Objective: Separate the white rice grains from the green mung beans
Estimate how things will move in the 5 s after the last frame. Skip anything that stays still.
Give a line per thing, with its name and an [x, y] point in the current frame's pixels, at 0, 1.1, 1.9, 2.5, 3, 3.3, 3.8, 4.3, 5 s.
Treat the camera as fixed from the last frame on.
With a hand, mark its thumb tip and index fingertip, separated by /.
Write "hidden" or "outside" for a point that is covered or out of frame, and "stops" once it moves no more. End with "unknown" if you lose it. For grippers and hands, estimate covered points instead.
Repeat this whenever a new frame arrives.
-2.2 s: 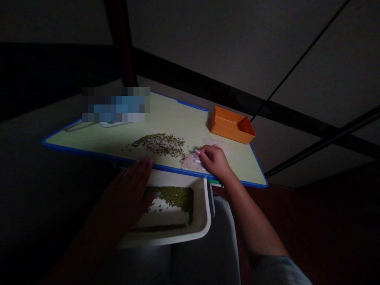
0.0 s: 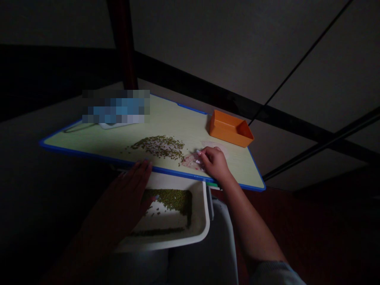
clear pink plastic protractor: [192, 161] [190, 158] [188, 159] [193, 157] [189, 156] [186, 157] [189, 158] [186, 158] [186, 163]
right hand: [199, 153]/[200, 160] [196, 150]/[197, 158] [194, 150]/[194, 157] [197, 149]/[199, 156] [194, 148]/[195, 155] [192, 148]/[193, 155] [195, 150]/[196, 157] [193, 151]/[194, 156] [191, 154]/[193, 161]

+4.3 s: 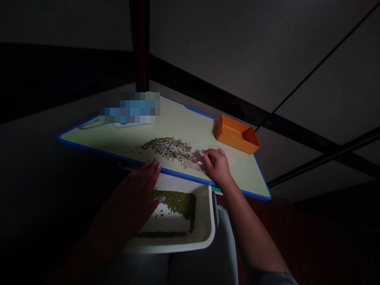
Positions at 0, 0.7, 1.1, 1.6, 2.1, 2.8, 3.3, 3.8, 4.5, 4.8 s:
right hand: [201, 154]/[201, 160] [199, 157]/[201, 164] [199, 159]/[204, 168] [201, 156]/[204, 164] [200, 154]/[201, 161] [203, 152]/[203, 159] [202, 152]/[202, 160] [197, 151]/[197, 158] [193, 153]/[194, 160] [193, 156]/[195, 163]

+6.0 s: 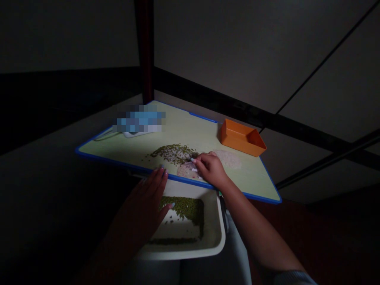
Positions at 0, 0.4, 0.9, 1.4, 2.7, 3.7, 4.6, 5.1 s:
clear pink plastic protractor: [188, 170] [215, 163] [209, 162] [211, 167] stops
right hand: [193, 161]/[197, 168] [223, 156]/[222, 163] [217, 155]/[216, 160] [218, 159]/[218, 167] [218, 159]/[217, 166] [217, 159]/[217, 165] [219, 160]/[218, 167] [214, 161]/[218, 168]

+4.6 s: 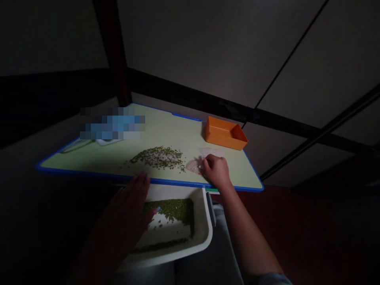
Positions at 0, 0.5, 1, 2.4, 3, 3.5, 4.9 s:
clear pink plastic protractor: [196, 165] [195, 166] [196, 157] [187, 152] [187, 156] [195, 160] [204, 163]
right hand: [203, 158]/[204, 165] [198, 160]/[204, 166] [201, 152]/[207, 156] [190, 146]/[197, 150] [190, 150]/[196, 153] [198, 154]/[203, 160] [207, 156]/[212, 164]

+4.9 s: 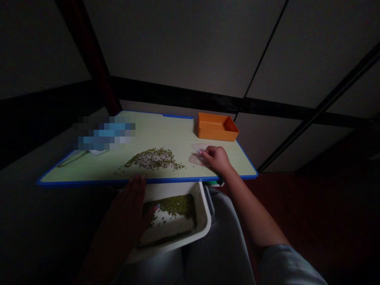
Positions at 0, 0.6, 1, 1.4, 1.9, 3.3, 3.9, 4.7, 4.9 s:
clear pink plastic protractor: [198, 158] [194, 167] [195, 170] [194, 162] [191, 164] stops
right hand: [200, 151]/[206, 158] [194, 160]/[202, 166] [193, 164]/[203, 169] [197, 155]/[202, 162] [192, 156]/[199, 163] [193, 154]/[200, 161] [191, 157]/[198, 164] [191, 156]/[198, 163] [192, 154]/[199, 161]

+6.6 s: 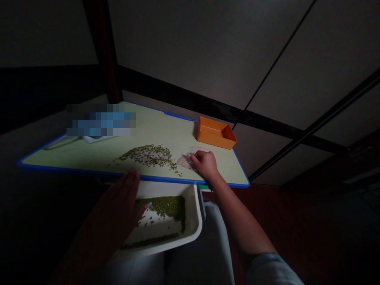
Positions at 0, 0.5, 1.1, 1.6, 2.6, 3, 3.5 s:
clear pink plastic protractor: [186, 162] [185, 160] [184, 159] [193, 153] [182, 158] [185, 160] [187, 163]
right hand: [189, 155]/[194, 163] [188, 154]/[194, 161] [187, 152]/[193, 159] [197, 147]/[202, 153] [181, 151]/[187, 155] [183, 154]/[190, 158] [187, 157]/[193, 162]

